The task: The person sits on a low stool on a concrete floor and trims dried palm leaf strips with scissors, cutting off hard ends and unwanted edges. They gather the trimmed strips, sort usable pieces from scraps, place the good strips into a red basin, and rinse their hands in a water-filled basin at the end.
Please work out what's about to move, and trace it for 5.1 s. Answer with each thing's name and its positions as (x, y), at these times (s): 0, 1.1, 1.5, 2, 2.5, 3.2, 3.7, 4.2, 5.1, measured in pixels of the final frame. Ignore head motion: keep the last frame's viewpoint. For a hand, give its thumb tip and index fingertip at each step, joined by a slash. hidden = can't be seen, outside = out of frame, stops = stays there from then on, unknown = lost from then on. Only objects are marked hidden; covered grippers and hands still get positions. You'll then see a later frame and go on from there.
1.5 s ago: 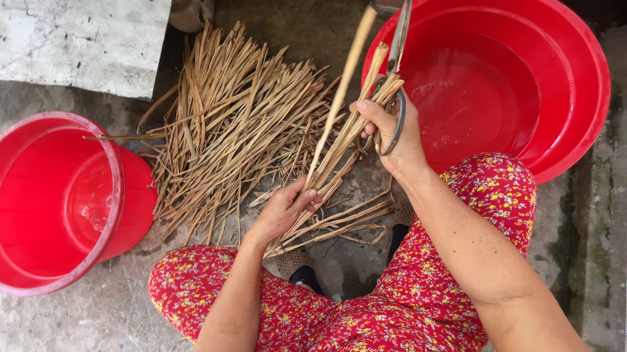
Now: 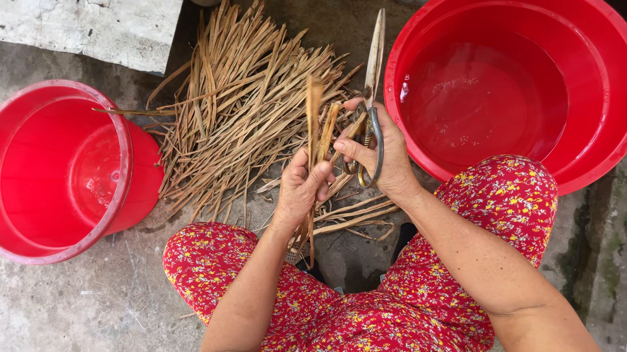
large metal scissors: (370, 102) (375, 102) (349, 133) (332, 150) (352, 134) (381, 101) (371, 107) (330, 151) (339, 137)
bunch of dried palm strips: (317, 161) (317, 164) (304, 155) (306, 158) (310, 163) (321, 163) (316, 163) (298, 159) (303, 161)
left hand: (328, 164)/(328, 156) (333, 169)/(326, 160) (305, 150)/(308, 148) (309, 150)/(316, 146) (313, 152)/(321, 149) (335, 167)/(335, 158) (326, 161)/(327, 154) (308, 150)/(310, 148) (313, 153)/(316, 148)
right hand: (338, 144)/(348, 108) (340, 139)/(354, 104) (328, 158)/(337, 123) (317, 173)/(327, 143) (335, 151)/(336, 139) (350, 132)/(357, 101) (339, 137)/(352, 109) (311, 168)/(323, 138) (323, 155)/(328, 143)

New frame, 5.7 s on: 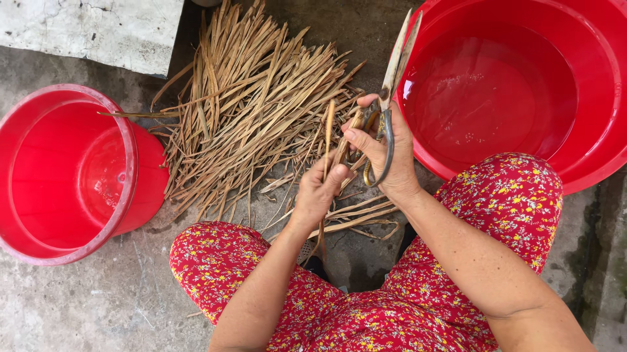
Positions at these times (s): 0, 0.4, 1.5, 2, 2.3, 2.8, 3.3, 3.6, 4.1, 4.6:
large metal scissors: (385, 103) (392, 96) (394, 96) (361, 121) (346, 136) (355, 128) (350, 131) (343, 136) (416, 93) (476, 70)
bunch of dried palm strips: (329, 166) (306, 163) (323, 172) (295, 158) (294, 158) (311, 162) (308, 163) (310, 162) (302, 166) (293, 165)
left hand: (342, 166)/(345, 150) (320, 155)/(324, 152) (347, 179)/(348, 176) (317, 155)/(317, 151) (316, 156)/(313, 151) (335, 169)/(328, 164) (331, 171)/(325, 165) (334, 172)/(328, 166) (324, 171)/(325, 160) (313, 173)/(315, 165)
right hand: (349, 132)/(362, 104) (356, 128)/(362, 96) (358, 126)/(369, 97) (337, 158)/(343, 126) (330, 170)/(332, 141) (337, 158)/(340, 129) (332, 162)/(338, 131) (335, 163)/(338, 133) (390, 112)/(398, 87) (439, 78)/(450, 65)

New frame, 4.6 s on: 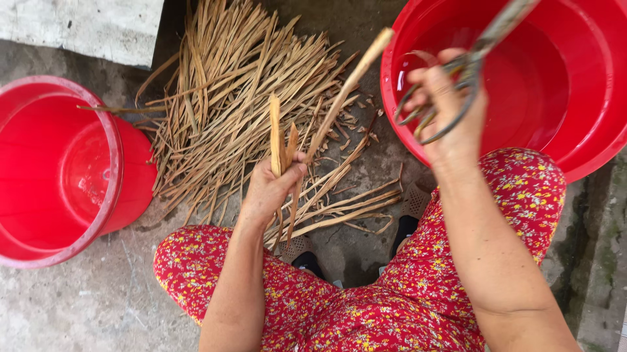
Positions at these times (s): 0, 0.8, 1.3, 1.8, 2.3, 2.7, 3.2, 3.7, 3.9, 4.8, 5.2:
large metal scissors: (470, 64) (356, 119) (357, 115) (350, 121) (354, 117) (354, 111) (350, 117) (351, 110) (353, 112) (390, 97) (418, 87)
bunch of dried palm strips: (284, 161) (307, 150) (300, 152) (311, 150) (305, 149) (304, 146) (304, 146) (299, 147) (304, 147) (295, 139) (266, 137)
left hand: (304, 169)/(307, 161) (335, 154)/(324, 145) (326, 152)/(323, 147) (328, 147)/(316, 145) (329, 151)/(324, 146) (323, 149)/(321, 148) (325, 148)/(319, 145) (323, 149)/(324, 144) (329, 154)/(323, 147) (315, 146)/(317, 145) (285, 150)/(290, 152)
right hand: (433, 71)/(444, 57) (331, 155)/(338, 121) (338, 154)/(344, 119) (335, 154)/(344, 120) (336, 152)/(347, 115) (336, 150)/(343, 116) (334, 153)/(337, 120) (334, 148)/(339, 109) (335, 149)/(338, 115) (362, 125)/(370, 101) (385, 107)/(398, 86)

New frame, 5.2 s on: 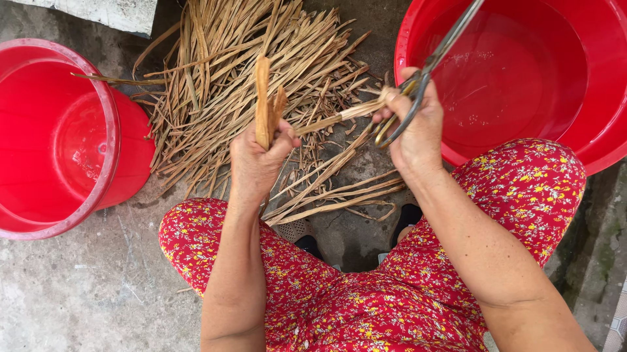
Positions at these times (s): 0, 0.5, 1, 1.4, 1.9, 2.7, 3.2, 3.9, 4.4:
large metal scissors: (424, 74) (514, 56) (356, 89) (325, 109) (361, 73) (347, 99) (378, 87) (332, 118) (402, 79)
bunch of dried palm strips: (266, 119) (132, 143) (153, 135) (208, 128) (309, 131) (302, 139) (293, 137) stops
left hand: (285, 133)/(290, 135) (159, 130)/(163, 129) (197, 129)/(198, 130) (246, 119)/(249, 112) (336, 147)/(331, 144) (327, 153)/(321, 152) (321, 146)/(316, 143) (318, 145)/(310, 138) (323, 148)/(317, 135)
right hand: (390, 94)/(404, 73) (474, 60)/(496, 50) (357, 113)/(362, 84) (309, 135)/(318, 101) (334, 105)/(343, 79) (330, 121)/(336, 99) (346, 110)/(356, 90) (319, 141)/(328, 104) (362, 96)/(381, 75)

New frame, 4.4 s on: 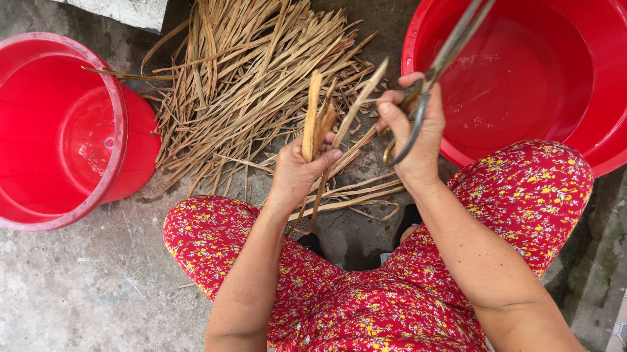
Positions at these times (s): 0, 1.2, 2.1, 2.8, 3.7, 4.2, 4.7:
large metal scissors: (423, 88) (338, 153) (381, 125) (335, 145) (361, 127) (366, 134) (351, 146)
bunch of dried palm strips: (315, 139) (160, 162) (231, 156) (321, 109) (284, 138) (294, 145) (294, 145)
left hand: (340, 153)/(334, 140) (87, 159)/(118, 148) (246, 153)/(271, 171) (295, 138)/(290, 111) (288, 147)/(296, 130) (294, 150)/(303, 142) (294, 150)/(298, 128)
right hand: (382, 104)/(402, 84) (321, 167)/(324, 158) (348, 140)/(359, 124) (317, 167)/(328, 140) (343, 146)/(349, 117) (350, 145)/(352, 143) (333, 162)/(349, 141)

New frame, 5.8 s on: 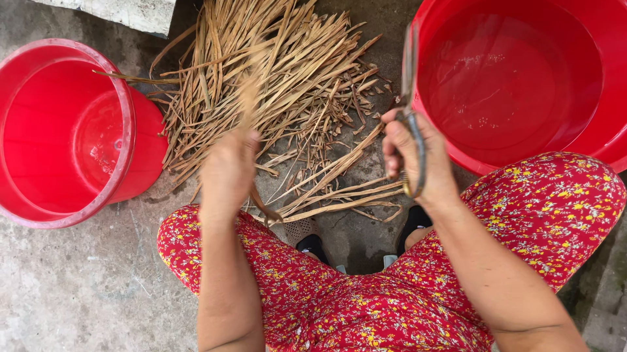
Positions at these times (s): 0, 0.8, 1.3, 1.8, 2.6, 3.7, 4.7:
large metal scissors: (407, 112) (480, 86) (464, 85) (425, 70) (409, 56) (361, 110) (353, 122)
bunch of wide dried palm strips: (328, 174) (328, 174) (332, 180) (317, 92) (375, 118) (336, 119) (332, 117)
left hand: (253, 135)/(250, 136) (306, 144)/(306, 146) (331, 181)/(330, 175) (319, 112)/(321, 110) (358, 166)/(366, 156) (334, 123)/(335, 117) (330, 124)/(332, 120)
right hand: (391, 124)/(385, 122) (464, 75)/(452, 77) (444, 84)/(440, 82) (393, 95)/(402, 77) (376, 100)/(386, 64) (343, 140)/(360, 100) (331, 153)/(353, 109)

